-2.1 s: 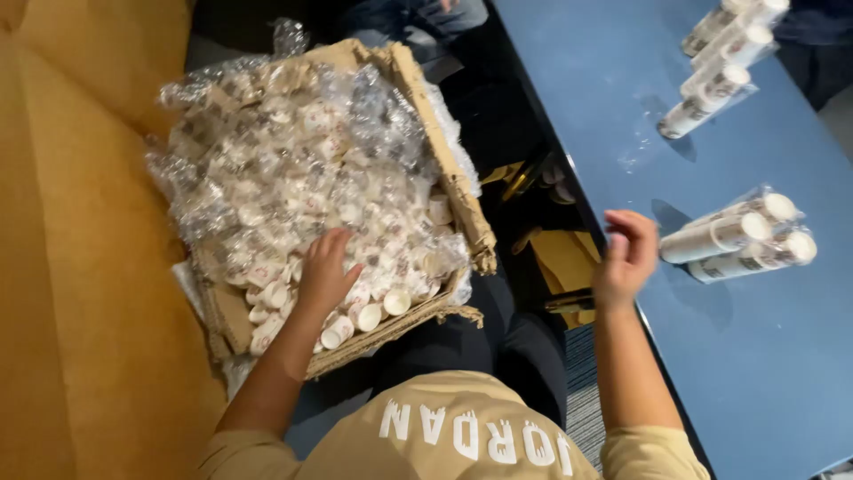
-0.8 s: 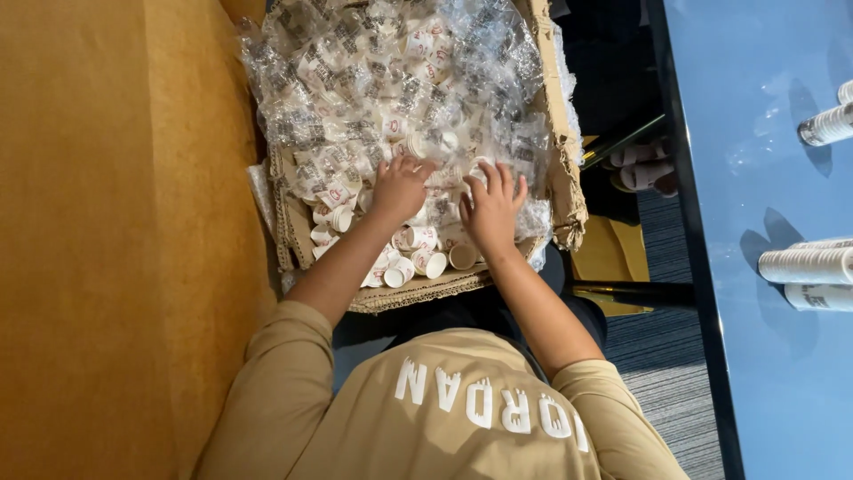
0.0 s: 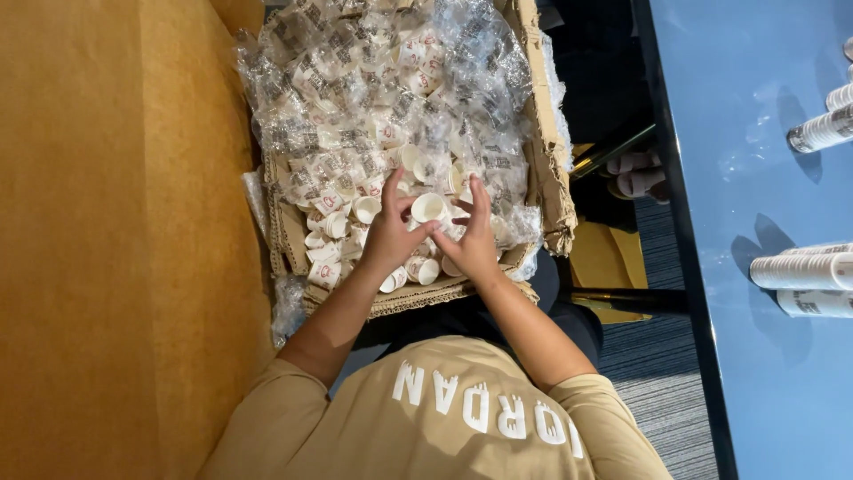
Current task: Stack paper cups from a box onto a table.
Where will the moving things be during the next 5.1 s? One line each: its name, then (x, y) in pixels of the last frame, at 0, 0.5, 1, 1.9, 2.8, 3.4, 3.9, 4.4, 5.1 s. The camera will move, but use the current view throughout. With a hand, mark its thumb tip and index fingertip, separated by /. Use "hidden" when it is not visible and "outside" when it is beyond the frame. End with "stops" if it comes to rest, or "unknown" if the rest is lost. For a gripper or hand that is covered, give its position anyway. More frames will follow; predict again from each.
tall stack of white paper cups: (429, 211) (492, 200) (452, 212) (448, 205) (451, 213) (447, 214) (444, 213) (431, 220) (430, 223)
white paper cup: hidden (405, 153) (432, 187) hidden hidden hidden hidden hidden hidden
white paper cup: hidden hidden hidden (425, 164) (445, 195) hidden hidden hidden hidden
white paper cup: hidden hidden hidden hidden hidden hidden hidden (365, 167) (426, 191)
left hand: (438, 224)/(403, 171) (401, 168)/(409, 162) (434, 202)/(420, 201) (415, 170)/(415, 160) (447, 217)/(437, 206) (327, 172)/(294, 138) (351, 162)/(344, 150) (357, 164)/(354, 144) (417, 201)/(408, 197)
right hand: (432, 229)/(465, 182) (475, 211)/(506, 181) (446, 227)/(466, 190) (446, 226)/(460, 186) (441, 237)/(464, 191) (436, 242)/(461, 187) (433, 240)/(459, 185) (428, 246)/(447, 189) (423, 251)/(448, 191)

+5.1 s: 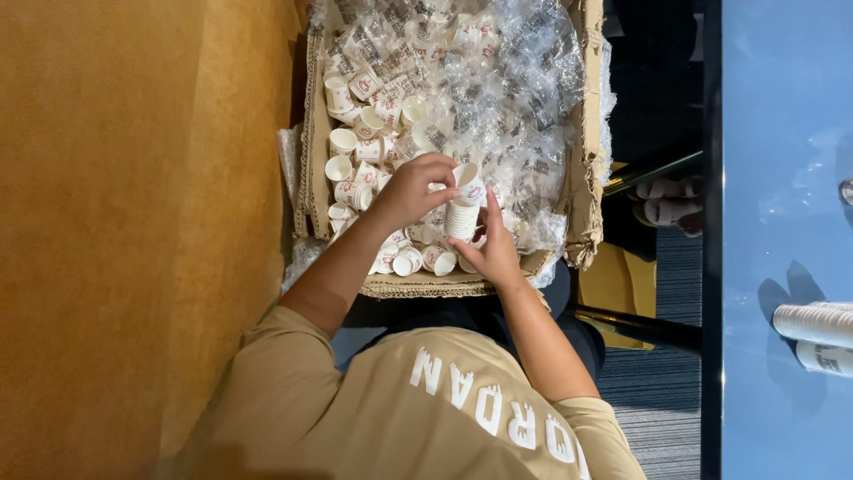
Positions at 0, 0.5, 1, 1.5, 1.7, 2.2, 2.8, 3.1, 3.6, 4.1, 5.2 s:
tall stack of white paper cups: (462, 216) (455, 220) (458, 219) (478, 222) (466, 212) (470, 214) (467, 217) (476, 226) (470, 219) (470, 211) (461, 224)
white paper cup: hidden hidden hidden hidden hidden (353, 176) (416, 171) (469, 203) (463, 192) hidden hidden
white paper cup: hidden hidden hidden hidden hidden hidden hidden hidden hidden (356, 138) (464, 189)
left hand: (457, 192)/(448, 185) (392, 138)/(389, 134) (355, 130)/(352, 105) (474, 221)/(483, 203) (400, 169)/(394, 141) (384, 203)/(363, 173) (423, 197)/(414, 185) (472, 224)/(466, 214) (473, 207)/(452, 201) (368, 138)/(348, 130) (472, 204)/(473, 166)
right hand: (450, 242)/(488, 187) (447, 247)/(471, 196) (447, 248)/(475, 195) (459, 238)/(493, 187) (454, 244)/(482, 189) (455, 246)/(485, 190) (457, 249)/(480, 189) (461, 247)/(488, 186) (457, 245)/(488, 191) (454, 246)/(491, 190) (449, 255)/(482, 197)

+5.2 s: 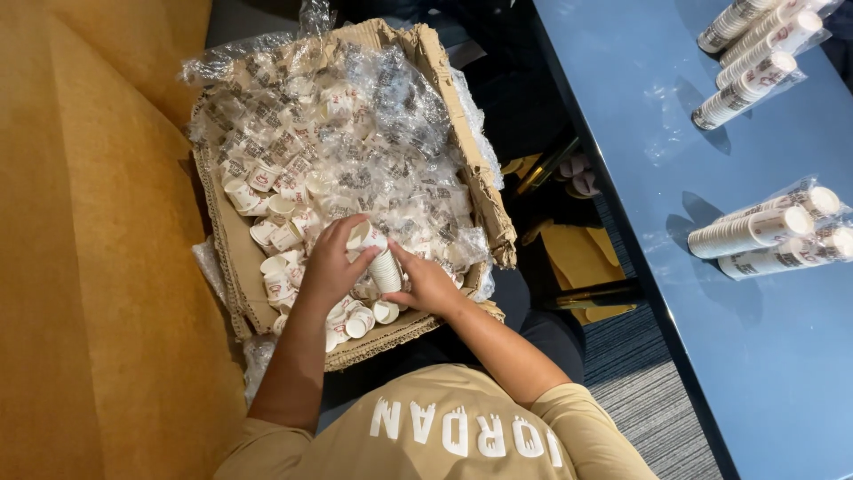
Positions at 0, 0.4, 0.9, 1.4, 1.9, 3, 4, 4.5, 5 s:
white paper cup: (365, 239) (386, 253) hidden hidden hidden hidden hidden hidden hidden
white paper cup: hidden hidden hidden hidden (316, 220) (376, 239) hidden hidden hidden
white paper cup: hidden hidden hidden hidden hidden hidden hidden (341, 234) (380, 249)
left hand: (378, 249)/(365, 216) (395, 267)/(395, 233) (267, 198)/(242, 186) (309, 194)/(278, 171) (321, 232)/(312, 194) (376, 250)/(371, 238) (301, 207)/(298, 204) (331, 229)/(331, 226) (382, 261)/(380, 260)
right hand: (386, 300)/(391, 238) (384, 301)/(402, 233) (383, 289)/(412, 225) (386, 288)/(413, 225) (384, 289)/(409, 224) (383, 293)/(396, 233) (382, 295)/(397, 231) (383, 298)/(387, 236) (386, 301)/(398, 237)

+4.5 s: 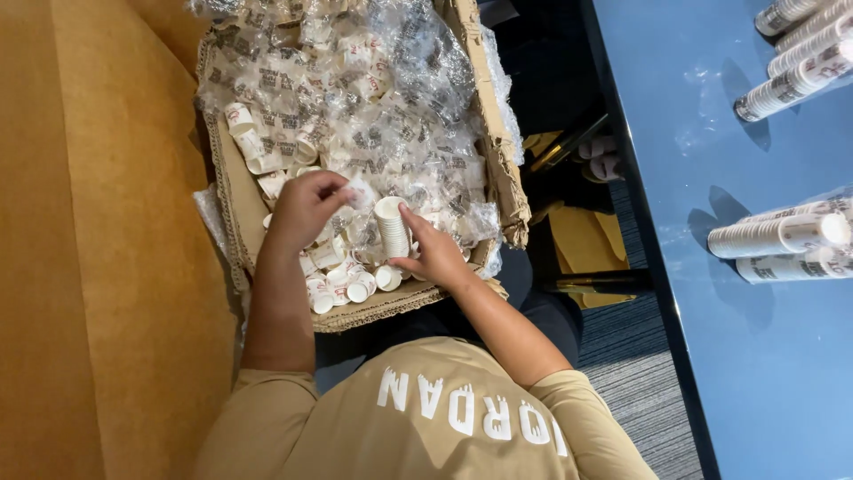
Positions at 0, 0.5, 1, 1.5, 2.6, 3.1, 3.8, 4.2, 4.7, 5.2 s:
tall stack of white paper cups: (393, 229) (399, 237) (454, 200) (513, 182) (529, 193) (521, 217) (464, 236) (431, 228) (433, 224) (446, 229)
clear plastic sleeve: hidden hidden (411, 169) (390, 169) (444, 236) (429, 268) (438, 247) (424, 239) (440, 239) (446, 229)
white paper cup: (359, 195) (397, 216) hidden hidden hidden hidden hidden hidden hidden hidden
left hand: (348, 189)/(349, 186) (398, 228)/(396, 227) (419, 170)/(414, 146) (378, 148)/(372, 156) (470, 277)/(445, 200) (448, 248)/(441, 206) (459, 267)/(448, 210) (442, 251)/(433, 191) (433, 232)/(429, 188) (399, 236)/(393, 200)
right hand: (393, 266)/(405, 202) (396, 270)/(416, 205) (425, 229)/(498, 186) (515, 198)/(558, 156) (509, 218)/(595, 182) (488, 237)/(606, 217) (459, 268)/(509, 240) (438, 278)/(445, 234) (460, 235)/(462, 234) (456, 236)/(460, 240)

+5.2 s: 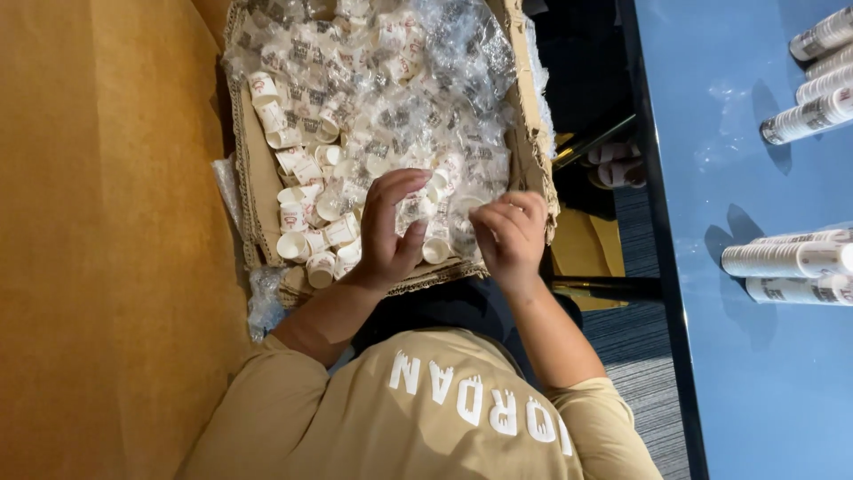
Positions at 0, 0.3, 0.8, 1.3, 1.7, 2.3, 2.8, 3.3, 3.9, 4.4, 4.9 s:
tall stack of white paper cups: (469, 216) (474, 209) (470, 250) (466, 267) (464, 269) (467, 248) (687, 280) outside (849, 283) outside outside
clear plastic sleeve: (469, 216) (477, 209) (470, 239) (467, 257) (466, 261) (470, 244) (687, 280) outside (849, 283) outside outside
left hand: (425, 218)/(420, 181) (480, 259)/(466, 220) (459, 202)/(465, 182) (467, 191)/(479, 210) (427, 253)/(461, 210) (479, 271)/(470, 253) (487, 242)/(473, 180) (443, 194)/(434, 142) (436, 191)/(430, 149) (404, 181)/(399, 152) (401, 190)/(400, 172)
right hand: (478, 224)/(484, 228) (502, 224)/(516, 225) (494, 214)/(518, 181) (494, 212)/(505, 185) (485, 200)/(488, 192) (489, 220)/(484, 207) (600, 275)/(649, 247) (829, 303)/outside (767, 292)/(794, 273) outside (453, 192)/(484, 150)

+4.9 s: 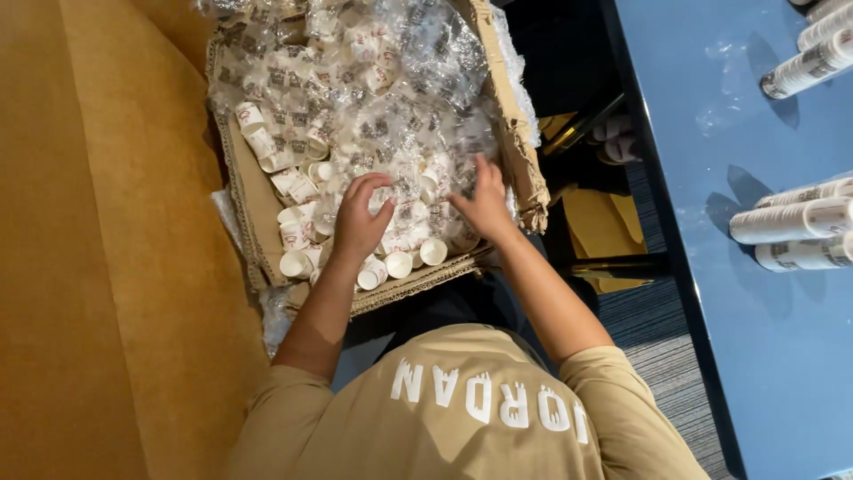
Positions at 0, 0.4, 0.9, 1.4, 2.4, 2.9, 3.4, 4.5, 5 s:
short stack of white paper cups: hidden hidden hidden (433, 202) (451, 207) (461, 196) (442, 214) (448, 211) (445, 206)
white paper cup: hidden hidden hidden hidden hidden hidden hidden (418, 212) (415, 190)
left hand: (392, 201)/(388, 184) (462, 207)/(467, 177) (422, 168)/(433, 141) (431, 214)/(430, 182) (451, 213)/(448, 213) (426, 205)/(431, 177) (436, 203)/(438, 171) (416, 226)/(415, 204) (427, 200)/(417, 171)
right hand: (446, 195)/(471, 149) (395, 213)/(406, 168) (453, 199)/(445, 183) (432, 225)/(423, 191) (446, 222)/(452, 187) (451, 208)/(470, 175) (441, 229)/(455, 191) (440, 228)/(449, 196) (450, 223)/(461, 192)

